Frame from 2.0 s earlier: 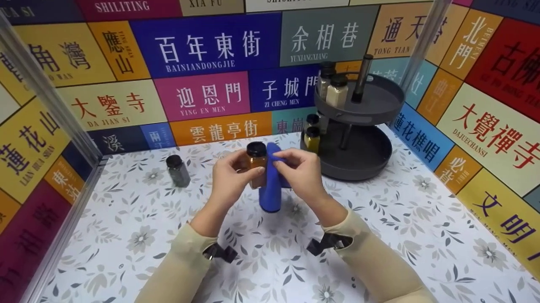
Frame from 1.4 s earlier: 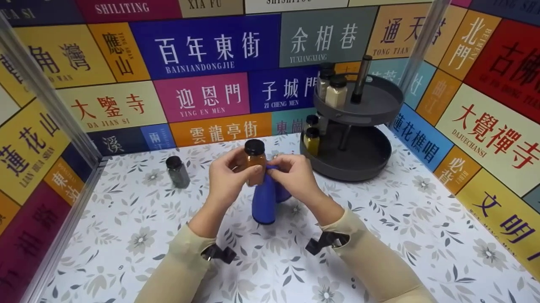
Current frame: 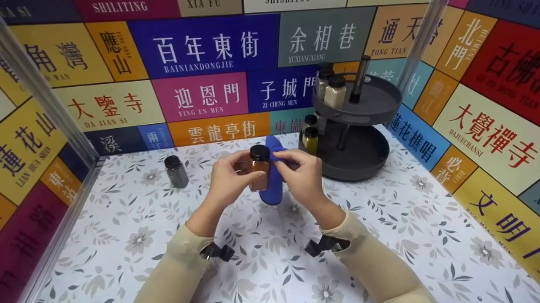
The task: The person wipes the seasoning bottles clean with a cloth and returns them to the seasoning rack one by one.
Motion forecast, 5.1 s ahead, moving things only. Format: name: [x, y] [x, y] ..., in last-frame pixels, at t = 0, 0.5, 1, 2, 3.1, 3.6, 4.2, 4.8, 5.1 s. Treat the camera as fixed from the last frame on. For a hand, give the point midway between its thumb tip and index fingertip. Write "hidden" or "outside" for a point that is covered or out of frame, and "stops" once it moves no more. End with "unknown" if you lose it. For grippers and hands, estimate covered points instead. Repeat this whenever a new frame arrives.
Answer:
orange spice bottle with black cap: [259, 167] [257, 167] [256, 165] [246, 159] [247, 160] [254, 165] [249, 164] [249, 184] [250, 185]
blue cloth: [273, 174] [274, 168] [269, 185] [260, 193] [259, 195] [269, 174] [272, 183] [282, 167] [284, 167]
left hand: [266, 159] [265, 158] [263, 156] [251, 149] [253, 147] [259, 156] [253, 156] [253, 180] [254, 177]
right hand: [279, 153] [277, 155] [276, 159] [268, 169] [269, 166] [273, 161] [283, 155] [301, 139] [300, 139]

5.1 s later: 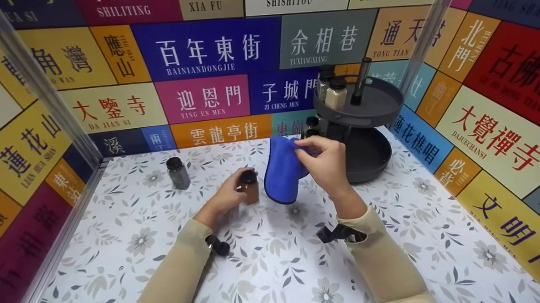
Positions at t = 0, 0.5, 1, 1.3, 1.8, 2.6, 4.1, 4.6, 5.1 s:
orange spice bottle with black cap: [251, 187] [253, 189] [265, 174] [264, 172] [255, 167] [245, 160] [247, 164] [263, 172] [243, 161]
blue cloth: [284, 169] [282, 170] [283, 171] [276, 169] [272, 181] [259, 189] [262, 190] [275, 167] [259, 181]
left hand: [255, 179] [260, 185] [273, 166] [272, 164] [265, 161] [253, 150] [255, 154] [271, 164] [250, 151]
right hand: [300, 141] [299, 142] [292, 145] [282, 152] [276, 160] [268, 169] [269, 168] [280, 157] [266, 173]

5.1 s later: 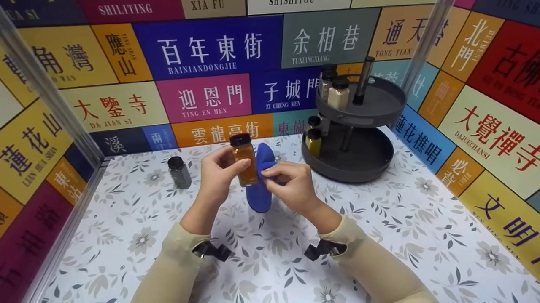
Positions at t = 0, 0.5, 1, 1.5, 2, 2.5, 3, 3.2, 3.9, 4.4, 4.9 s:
orange spice bottle with black cap: [245, 160] [256, 166] [262, 172] [242, 158] [258, 172] [249, 163] [245, 159] [247, 160] [261, 174] [261, 172] [248, 162]
blue cloth: [262, 180] [272, 177] [275, 174] [256, 186] [272, 176] [262, 190] [263, 185] [264, 181] [275, 172] [275, 170] [263, 186]
left hand: [252, 150] [265, 158] [271, 163] [250, 147] [266, 164] [257, 153] [252, 147] [255, 150] [270, 165] [270, 165] [256, 152]
right hand: [269, 172] [277, 164] [281, 157] [267, 173] [278, 161] [272, 168] [270, 171] [270, 171] [282, 160] [281, 159] [272, 170]

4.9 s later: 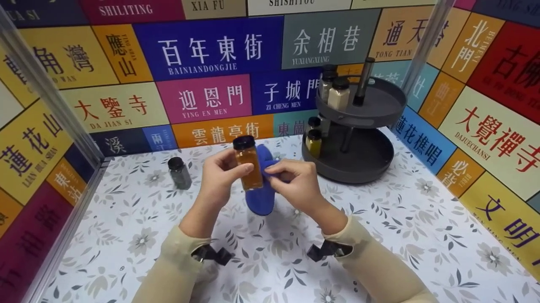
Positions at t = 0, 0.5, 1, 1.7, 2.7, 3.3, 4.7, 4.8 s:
orange spice bottle with black cap: [248, 162] [251, 165] [260, 170] [256, 169] [241, 158] [262, 171] [257, 167] [265, 173]
blue cloth: [263, 187] [266, 189] [273, 169] [272, 180] [262, 185] [276, 176] [273, 177] [280, 169]
left hand: [256, 153] [260, 155] [267, 161] [265, 160] [248, 147] [270, 163] [266, 156] [272, 162]
right hand: [272, 170] [275, 168] [280, 163] [278, 165] [270, 175] [282, 160] [280, 164] [283, 159]

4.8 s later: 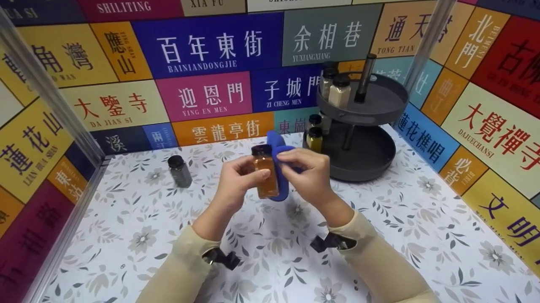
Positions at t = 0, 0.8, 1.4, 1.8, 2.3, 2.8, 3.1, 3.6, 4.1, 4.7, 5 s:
orange spice bottle with black cap: [265, 172] [243, 157] [253, 162] [244, 157] [248, 169] [252, 182] [252, 183] [250, 185] [256, 173] [262, 167] [249, 160]
blue cloth: [279, 167] [264, 180] [265, 191] [267, 195] [290, 173] [295, 167] [294, 168] [290, 171] [287, 171] [276, 163] [265, 172]
left hand: [271, 160] [251, 147] [260, 150] [251, 145] [255, 163] [259, 177] [259, 175] [261, 181] [265, 171] [270, 159] [257, 149]
right hand: [283, 158] [273, 170] [277, 165] [277, 168] [302, 143] [312, 136] [311, 137] [306, 140] [302, 140] [280, 156] [273, 167]

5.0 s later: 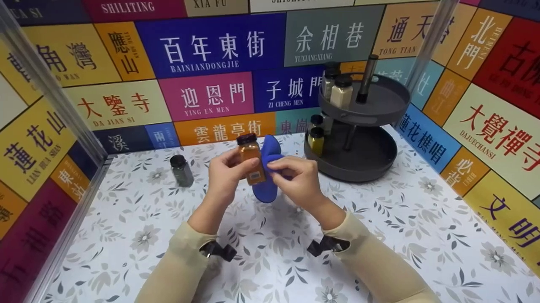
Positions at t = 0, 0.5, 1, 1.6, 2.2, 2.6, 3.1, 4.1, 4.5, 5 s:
orange spice bottle with black cap: [251, 159] [258, 164] [257, 164] [256, 165] [251, 163] [250, 163] [259, 168] [256, 165] stops
blue cloth: [267, 172] [274, 174] [274, 162] [273, 173] [269, 171] [267, 180] [274, 163] [273, 164] [274, 177] [272, 173]
left hand: [259, 149] [268, 155] [266, 154] [267, 156] [261, 153] [261, 154] [268, 159] [265, 157] stops

